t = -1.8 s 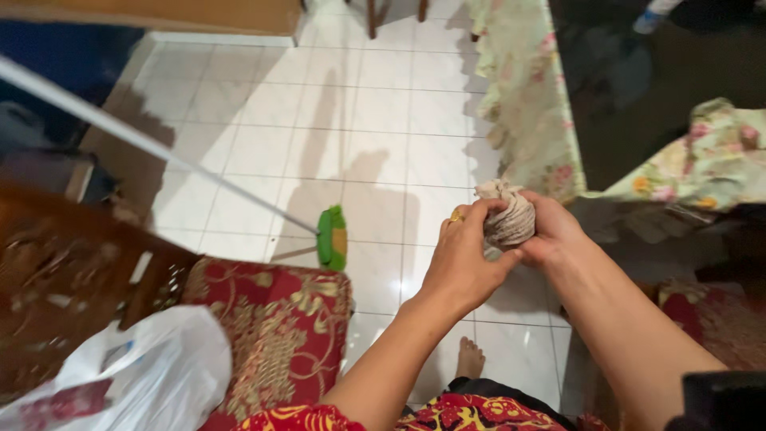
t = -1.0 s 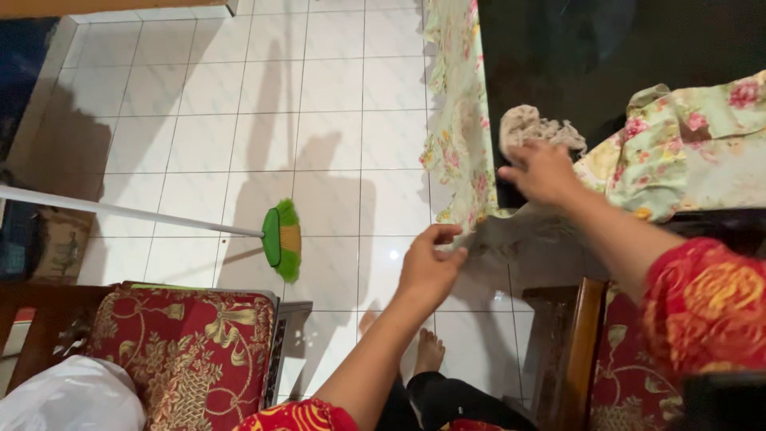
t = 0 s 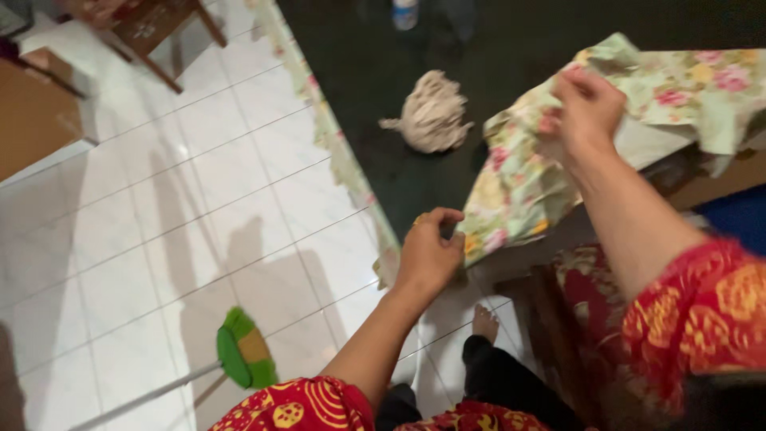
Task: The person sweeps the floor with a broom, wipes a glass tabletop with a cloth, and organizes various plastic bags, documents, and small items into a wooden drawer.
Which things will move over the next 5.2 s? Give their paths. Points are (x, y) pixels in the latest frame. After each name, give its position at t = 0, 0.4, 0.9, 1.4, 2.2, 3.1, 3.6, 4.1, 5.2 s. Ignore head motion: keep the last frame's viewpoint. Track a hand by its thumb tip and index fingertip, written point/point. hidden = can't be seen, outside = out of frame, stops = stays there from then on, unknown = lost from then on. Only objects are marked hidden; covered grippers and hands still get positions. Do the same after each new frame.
floral ruffled tablecloth: (574, 144) (595, 137) (572, 146) (548, 154) (582, 142) stops
wooden drawer: hidden hidden hidden hidden hidden (559, 227) (572, 255) (585, 283) (615, 256)
white plastic pack with dark sealed edge: hidden hidden hidden hidden hidden hidden (547, 258) (566, 285) (615, 287)
left hand: (460, 236)/(458, 218) (548, 210)/(566, 196) (541, 142)/(546, 126) (464, 142)/(476, 97) (565, 212)/(596, 190) (556, 212)/(577, 189) (557, 209)/(574, 188) (553, 221)/(569, 198) (600, 280)/(597, 307)
right hand: (558, 81)/(560, 79) (617, 227)/(609, 222) (685, 185)/(633, 185) (623, 189)/(608, 192) (581, 223)/(573, 216) (557, 227)/(562, 227) (581, 273)/(584, 270) (626, 337)/(625, 329) (726, 311)/(737, 305)

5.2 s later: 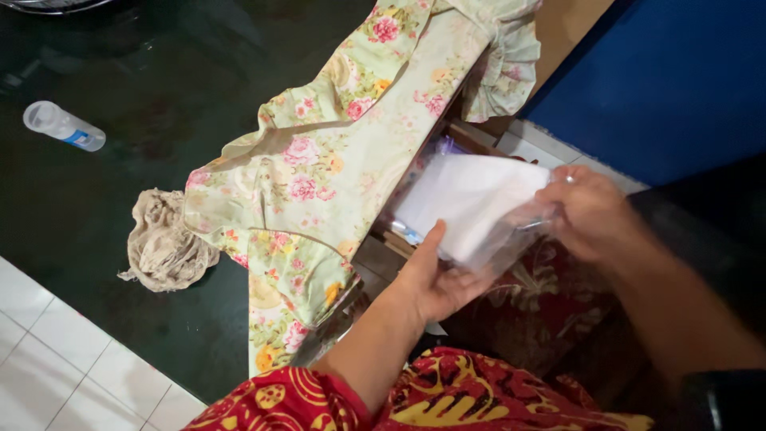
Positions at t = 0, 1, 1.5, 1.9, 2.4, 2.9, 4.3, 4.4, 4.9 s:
white plastic pack with dark sealed edge: (473, 210) (253, 177) (260, 159) (286, 159) stops
small crinkled printed plastic pack: hidden (429, 201) (429, 201) (432, 200) (437, 176) (478, 176) (271, 151) stops
plain white plastic pack: hidden hidden hidden hidden hidden (433, 156) (433, 156) (439, 157) (477, 168)
left hand: (444, 226)/(462, 245) (251, 210)/(241, 196) (264, 198)/(240, 167) (353, 174)/(346, 145) (361, 177)/(361, 152) (418, 183)/(405, 179) (409, 213)/(413, 191) (411, 210)/(414, 191) (431, 201)/(428, 195)
right hand: (543, 188)/(548, 177) (329, 261)/(320, 233) (449, 184)/(449, 184) (403, 177)/(409, 182) (432, 157)/(434, 157) (506, 181)/(492, 159) (474, 181)/(489, 145) (466, 179)/(487, 150) (511, 173)/(511, 160)

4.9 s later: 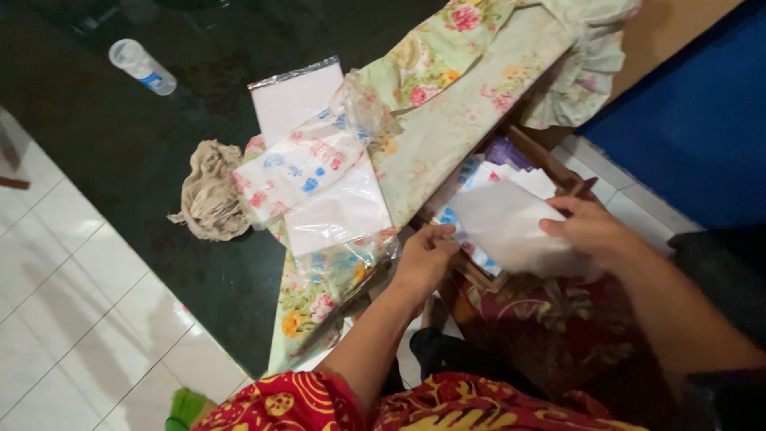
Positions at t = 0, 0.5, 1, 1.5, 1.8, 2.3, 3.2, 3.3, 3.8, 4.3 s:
small crinkled printed plastic pack: (311, 156) (311, 156) (311, 156) (311, 156) (311, 156) (311, 156) (236, 115) (227, 111) (187, 89) (127, 11)
plain white plastic pack: (517, 227) (440, 142) (292, 164) (290, 173) (290, 173) (290, 173) (294, 180) (293, 185) (193, 161) (119, 84)
large red-and-blue printed plastic pack: (461, 215) (461, 215) (461, 215) (477, 218) (481, 217) (555, 214) (369, 149) (357, 163) (285, 134) (276, 128)
left hand: (457, 238)/(455, 229) (407, 152)/(391, 132) (278, 178)/(251, 146) (395, 208)/(411, 186) (416, 223)/(431, 208) (427, 224)/(432, 227) (290, 200)/(235, 167) (287, 209)/(237, 166) (179, 172)/(168, 171) (112, 115)/(88, 118)
right hand: (546, 225)/(548, 211) (487, 158)/(490, 120) (452, 165)/(453, 157) (493, 212)/(520, 187) (489, 204)/(505, 186) (581, 194)/(585, 179) (407, 151)/(412, 134) (384, 163)/(389, 147) (319, 154)/(327, 135) (453, 233)/(461, 223)

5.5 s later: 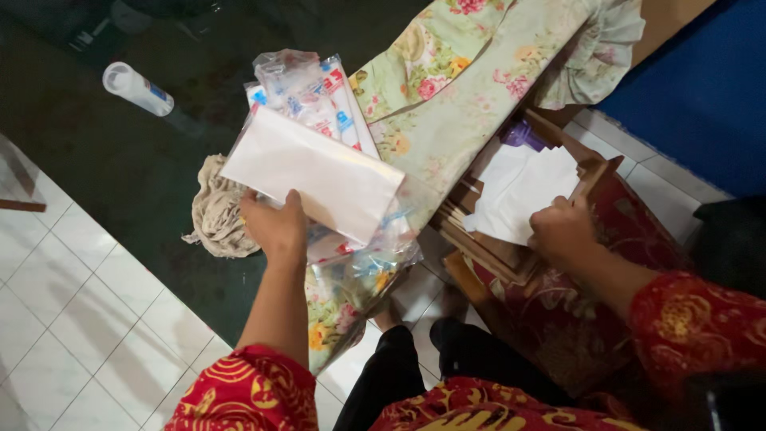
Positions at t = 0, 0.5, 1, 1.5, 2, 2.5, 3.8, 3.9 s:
folded white paper: (522, 192) (570, 185) (414, 25) (302, 65) (359, 67) (367, 77) (363, 105) (363, 105)
purple plastic gadget with cord: (522, 136) (522, 136) (522, 136) (522, 136) (514, 136) (514, 172) (386, 81) (386, 81)
left hand: (293, 192)/(252, 187) (418, 214)/(393, 185) (357, 89)/(378, 93) (340, 100)/(326, 80) (379, 130)/(393, 140) (403, 124)/(417, 147) (386, 122)/(354, 102) (388, 122)/(358, 103)
right hand: (532, 245)/(545, 235) (657, 185)/(647, 186) (479, 75)/(483, 72) (444, 162)/(450, 147) (526, 159)/(530, 143) (509, 188)/(534, 168) (489, 133)/(496, 120) (488, 133)/(497, 120)

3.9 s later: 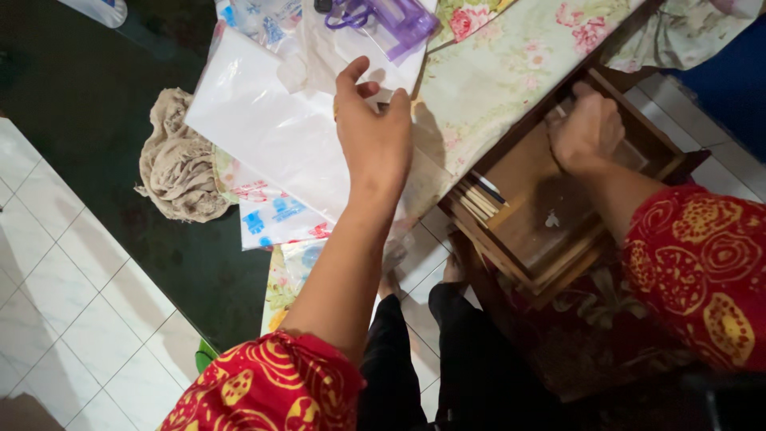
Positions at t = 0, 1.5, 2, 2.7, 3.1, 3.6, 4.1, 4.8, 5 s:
bundle of clear straws: hidden (553, 137) (572, 187) (522, 210) (509, 223) (507, 238) (508, 227) (322, 362) (278, 384)
thin rubber band: hidden hidden hidden hidden hidden (589, 196) (575, 232) (480, 373) (368, 351)
left hand: (400, 97)/(360, 62) (509, 173)/(511, 147) (589, 194)/(574, 189) (523, 189)/(532, 182) (536, 204)/(536, 201) (519, 196)/(529, 214) (562, 229)/(548, 207) (384, 362)/(407, 353) (351, 409)/(383, 407)
right hand: (552, 114)/(569, 96) (556, 181)/(579, 166) (574, 228)/(575, 232) (577, 192)/(580, 189) (584, 204)/(583, 206) (603, 214)/(592, 195) (598, 240)/(598, 228) (524, 359)/(458, 368) outside/(370, 324)

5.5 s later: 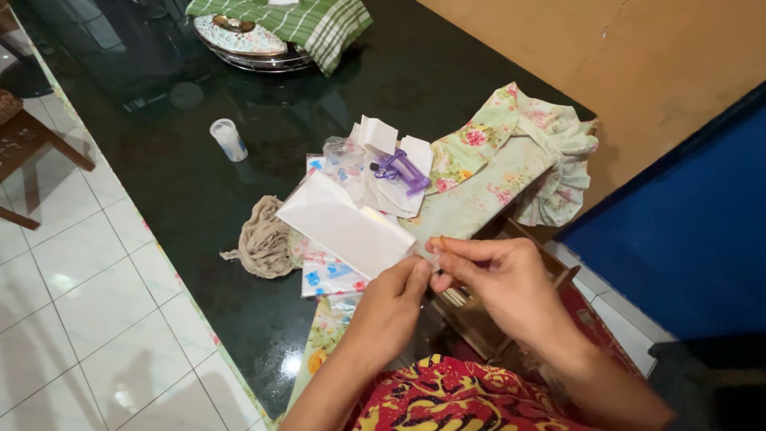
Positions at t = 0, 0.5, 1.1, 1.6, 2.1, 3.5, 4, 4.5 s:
bundle of clear straws: (425, 263) (405, 222) (378, 230) (379, 221) (368, 239) (381, 231) (369, 213) (382, 236)
thin rubber band: (442, 244) (432, 211) (392, 210) (394, 180) (379, 192) (367, 169) (384, 182) (372, 161)
left hand: (425, 263)/(431, 283) (398, 212)/(413, 239) (379, 216)/(391, 243) (379, 200)/(383, 222) (362, 177)/(379, 193) (361, 172)/(373, 172) (392, 198)/(396, 189) (372, 169)/(383, 172)
right hand: (445, 255)/(435, 237) (428, 228)/(416, 193) (389, 225)/(377, 205) (388, 197)/(386, 198) (395, 204)/(398, 185) (404, 165)/(412, 131) (396, 181)/(411, 130) (387, 175)/(408, 118)

